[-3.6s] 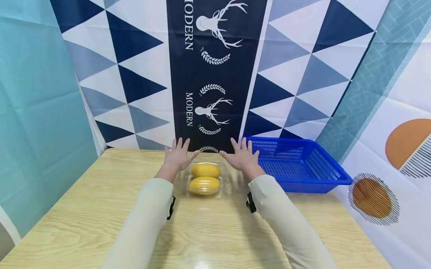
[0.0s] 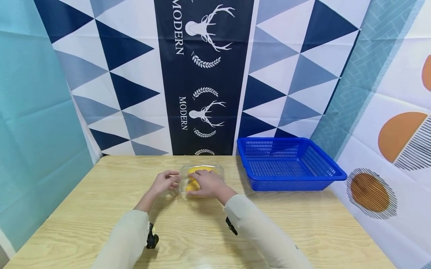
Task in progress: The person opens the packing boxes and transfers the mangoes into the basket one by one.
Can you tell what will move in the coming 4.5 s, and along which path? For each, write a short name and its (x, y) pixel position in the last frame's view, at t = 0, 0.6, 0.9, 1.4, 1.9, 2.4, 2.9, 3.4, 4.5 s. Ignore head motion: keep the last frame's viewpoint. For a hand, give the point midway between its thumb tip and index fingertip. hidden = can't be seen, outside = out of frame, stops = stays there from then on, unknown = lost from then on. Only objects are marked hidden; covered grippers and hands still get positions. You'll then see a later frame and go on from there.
left hand: (186, 175) (185, 176) (185, 176) (185, 176) (184, 178) (184, 184) stops

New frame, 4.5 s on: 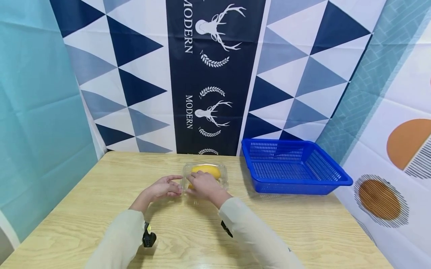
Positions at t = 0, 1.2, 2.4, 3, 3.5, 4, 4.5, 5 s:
right hand: (193, 184) (195, 185) (201, 184) (224, 184) stops

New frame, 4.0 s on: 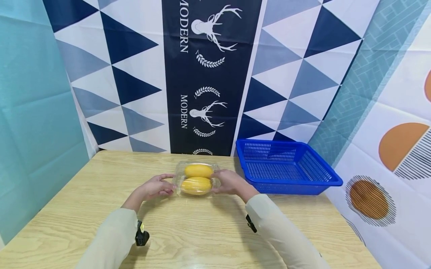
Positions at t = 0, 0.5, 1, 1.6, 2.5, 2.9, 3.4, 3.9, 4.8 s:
clear plastic clamshell box: (197, 179) (197, 178) (196, 178) (196, 177) (196, 177) (196, 177) (197, 174) (197, 172) (198, 169)
left hand: (181, 181) (181, 181) (181, 181) (181, 181) (178, 169) (181, 164) (182, 158) (182, 154) (186, 152)
right hand: (217, 184) (219, 185) (219, 183) (219, 181) (219, 173) (219, 166) (225, 156) (228, 155) (228, 153)

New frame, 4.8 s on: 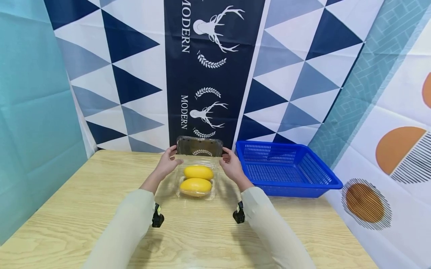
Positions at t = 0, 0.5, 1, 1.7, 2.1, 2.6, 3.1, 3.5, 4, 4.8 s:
left hand: (186, 153) (187, 155) (183, 160) (180, 168) (181, 171) (182, 174) stops
right hand: (228, 154) (226, 157) (224, 160) (220, 165) (217, 165) (211, 167) (208, 169) stops

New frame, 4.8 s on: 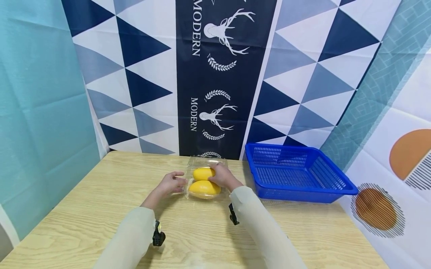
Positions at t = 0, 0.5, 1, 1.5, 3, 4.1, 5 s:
yellow mango: (207, 174) (207, 174) (207, 174) (208, 174) (210, 171) (220, 162) (226, 157)
right hand: (216, 173) (216, 173) (217, 174) (217, 174) (219, 170) (229, 160) (236, 156)

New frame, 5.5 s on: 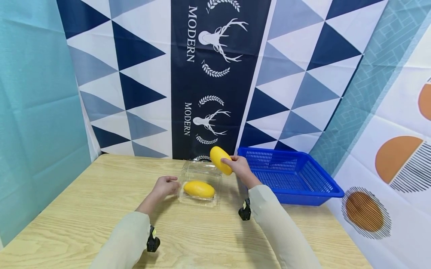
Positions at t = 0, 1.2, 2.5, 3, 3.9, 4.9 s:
yellow mango: (222, 161) (234, 159) (252, 161) (255, 163) (257, 167) (256, 174)
right hand: (231, 159) (244, 157) (263, 159) (267, 162) (268, 167) (267, 173)

